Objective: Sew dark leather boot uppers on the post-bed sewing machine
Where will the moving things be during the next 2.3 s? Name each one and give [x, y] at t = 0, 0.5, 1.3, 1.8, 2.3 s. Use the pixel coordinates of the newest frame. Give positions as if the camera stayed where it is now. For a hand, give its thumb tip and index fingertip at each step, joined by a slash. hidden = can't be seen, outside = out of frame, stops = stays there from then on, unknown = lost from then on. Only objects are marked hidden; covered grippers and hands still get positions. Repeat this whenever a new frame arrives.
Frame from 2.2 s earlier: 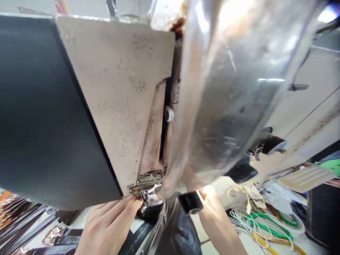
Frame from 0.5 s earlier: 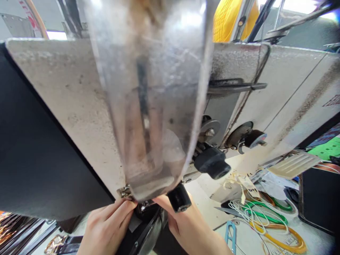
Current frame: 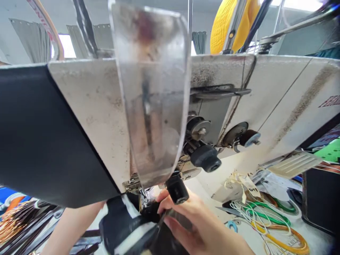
dark leather boot upper: [135, 228] [130, 241] [145, 252] [145, 250] [146, 248]
right hand: [171, 213]/[156, 213] [153, 239]/[147, 234] [151, 222]/[147, 215] [149, 221]/[148, 214] [151, 220]/[150, 216]

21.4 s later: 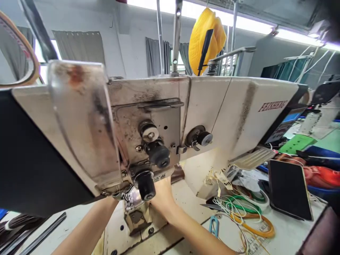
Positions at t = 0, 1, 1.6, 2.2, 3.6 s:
dark leather boot upper: [175, 174] [147, 217] [141, 217] [137, 219] [131, 223]
right hand: [146, 183]/[143, 169] [136, 223]/[136, 196] [146, 209]/[139, 203] [141, 209]/[135, 202] [163, 197]/[144, 197]

